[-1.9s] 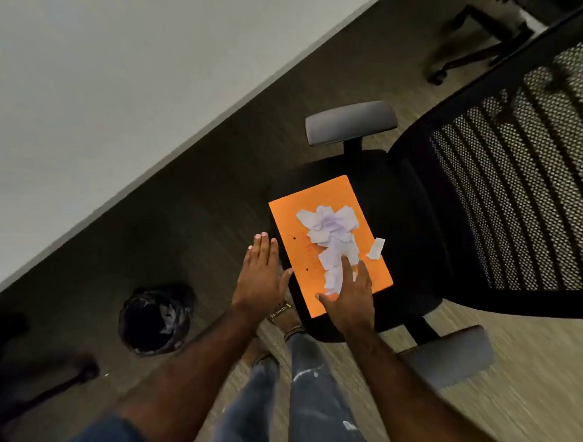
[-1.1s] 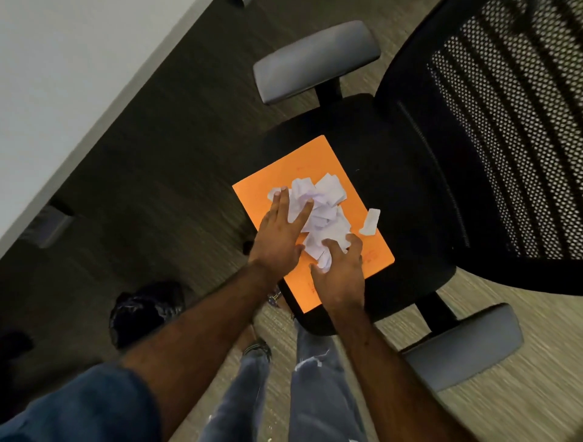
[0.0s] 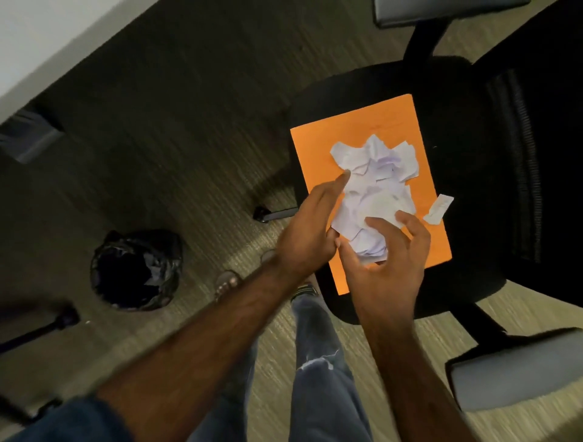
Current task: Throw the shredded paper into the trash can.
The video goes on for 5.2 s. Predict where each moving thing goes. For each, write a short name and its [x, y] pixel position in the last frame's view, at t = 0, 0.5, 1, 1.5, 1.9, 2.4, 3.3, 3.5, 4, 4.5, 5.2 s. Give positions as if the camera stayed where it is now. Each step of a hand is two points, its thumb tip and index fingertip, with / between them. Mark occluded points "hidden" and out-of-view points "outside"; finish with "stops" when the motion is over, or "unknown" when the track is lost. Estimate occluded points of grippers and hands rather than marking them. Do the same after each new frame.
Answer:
bunch of white paper scraps: [372, 223] [269, 228] [166, 260] [141, 268] [144, 266] [150, 271] stops
bunch of white paper scraps: [364, 166] [364, 166] [364, 166] [364, 166] [364, 166] [364, 166] [364, 166] [364, 166] [364, 166] [367, 184] [322, 180]
left hand: [334, 225]/[342, 175] [251, 250]/[239, 212] [141, 296]/[109, 269] [111, 318]/[83, 294] [118, 309]/[84, 294] [135, 281]/[104, 263] [293, 207]/[268, 153] [334, 207]/[322, 145] [366, 202]/[369, 158] [346, 200]/[357, 185] [289, 204]/[300, 189]
right hand: [344, 243]/[371, 223] [227, 263]/[241, 229] [120, 308]/[109, 284] [103, 319]/[89, 294] [110, 310]/[97, 279] [128, 296]/[122, 259] [300, 225]/[331, 190] [339, 221]/[379, 188] [369, 218]/[391, 186] [383, 214]/[386, 202] [329, 218]/[328, 206]

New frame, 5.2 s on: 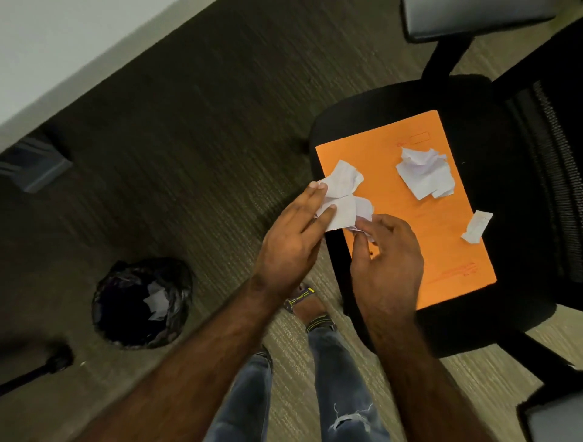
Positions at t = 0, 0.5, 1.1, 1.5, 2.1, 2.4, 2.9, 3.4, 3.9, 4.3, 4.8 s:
bunch of white paper scraps: [344, 199] [236, 214] [144, 282] [151, 297] [153, 301] [154, 302] [154, 302] hidden hidden hidden hidden
single white paper scrap: [476, 227] [476, 227] [476, 227] [476, 227] [476, 227] [476, 227] [476, 227] [476, 227] [476, 227] [476, 227] [458, 215]
left hand: [317, 222]/[328, 206] [181, 258]/[187, 243] [51, 367]/[67, 343] [78, 368]/[73, 352] [92, 350]/[78, 337] [117, 312]/[101, 298] [200, 238]/[191, 219] [307, 209]/[292, 180] [404, 199]/[394, 149] [439, 208]/[442, 141] [427, 200]/[426, 179]
right hand: [362, 236]/[360, 223] [227, 255]/[220, 241] [104, 332]/[90, 327] [92, 345]/[93, 336] [102, 336]/[95, 321] [128, 309]/[125, 292] [233, 241]/[233, 222] [343, 219]/[367, 200] [424, 222]/[478, 203] [428, 225]/[485, 203] [424, 224]/[454, 206]

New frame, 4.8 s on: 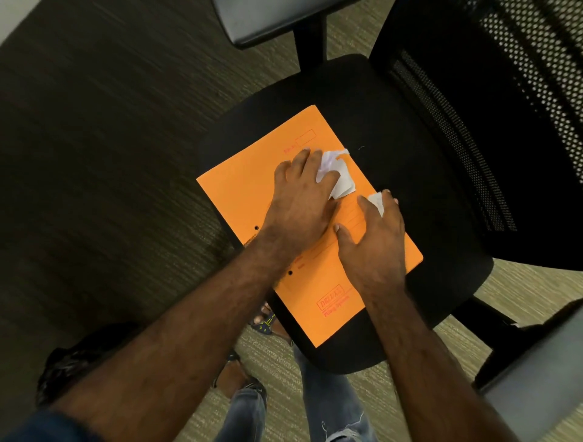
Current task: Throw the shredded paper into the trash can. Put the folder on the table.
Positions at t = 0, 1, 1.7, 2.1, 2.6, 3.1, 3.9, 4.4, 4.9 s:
small bunch of white paper scraps: [335, 175] [279, 204] [137, 280] [106, 357] [100, 378] [87, 378] [113, 379] stops
single white paper scrap: [376, 202] [289, 223] hidden hidden hidden hidden hidden hidden hidden
left hand: [335, 199]/[330, 177] [259, 234]/[258, 223] [96, 327]/[93, 320] [39, 420]/[57, 401] [44, 439]/[54, 434] [54, 429]/[38, 421] [109, 361]/[94, 350] [179, 315]/[159, 293] [235, 282]/[219, 254]
right hand: [339, 225]/[365, 197] [288, 247]/[280, 235] [120, 327]/[107, 325] [90, 393]/[82, 396] [67, 415]/[60, 414] [52, 424]/[35, 400] [116, 353]/[116, 318] [192, 313]/[200, 276] [288, 250]/[309, 219]

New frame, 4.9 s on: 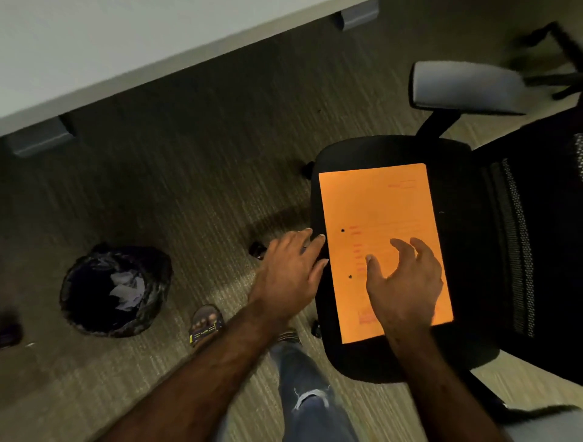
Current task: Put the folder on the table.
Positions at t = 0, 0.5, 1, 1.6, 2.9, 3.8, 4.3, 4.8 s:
orange folder: [385, 251] [385, 251] [385, 251] [350, 257] [236, 225] outside outside outside
left hand: [323, 261]/[318, 235] [347, 272]/[343, 241] [334, 265]/[333, 236] [290, 262]/[292, 243] [52, 309]/[46, 256] unknown
right hand: [372, 258]/[397, 245] [402, 251]/[444, 244] [404, 265]/[441, 243] [392, 267]/[412, 237] [334, 203]/[342, 127] outside unknown

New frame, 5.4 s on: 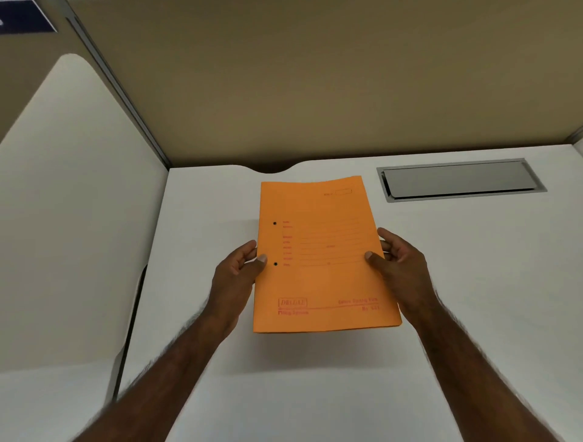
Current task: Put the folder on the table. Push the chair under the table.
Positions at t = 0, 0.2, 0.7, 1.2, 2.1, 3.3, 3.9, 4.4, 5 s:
orange folder: [321, 252] [321, 226] [317, 206] [320, 200] stops
left hand: [262, 258]/[261, 241] [273, 227]/[278, 217] [284, 202]/[288, 200] [290, 202]/[280, 198] [277, 255]/[265, 245] outside outside outside unknown
right hand: [369, 251]/[380, 228] [364, 226]/[371, 206] [350, 200]/[353, 189] [350, 195]/[352, 186] [367, 279]/[380, 262] outside outside outside unknown

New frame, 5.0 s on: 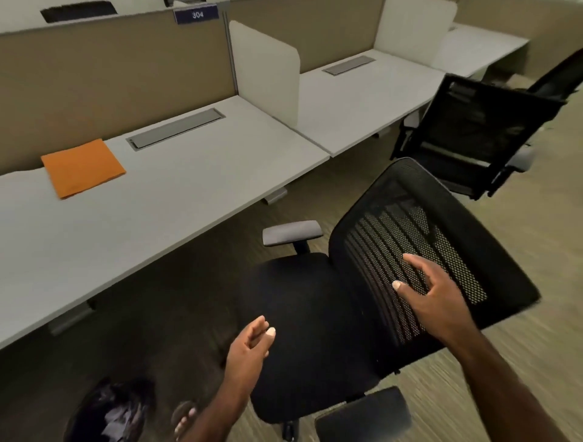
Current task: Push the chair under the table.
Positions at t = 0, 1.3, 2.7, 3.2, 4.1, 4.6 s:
black mesh-back office chair: [369, 301] [369, 305] [280, 320] [217, 343] [185, 361] [171, 334]
left hand: [272, 333]/[264, 317] [332, 434]/[323, 432] [229, 411]/[204, 406] [206, 389]/[218, 406] [107, 422]/[102, 408] [63, 384]/[70, 374]
right hand: [395, 284]/[403, 255] [479, 287]/[493, 251] [315, 351]/[369, 295] [192, 439]/[260, 338] [267, 324]/[264, 284] [229, 314]/[238, 275]

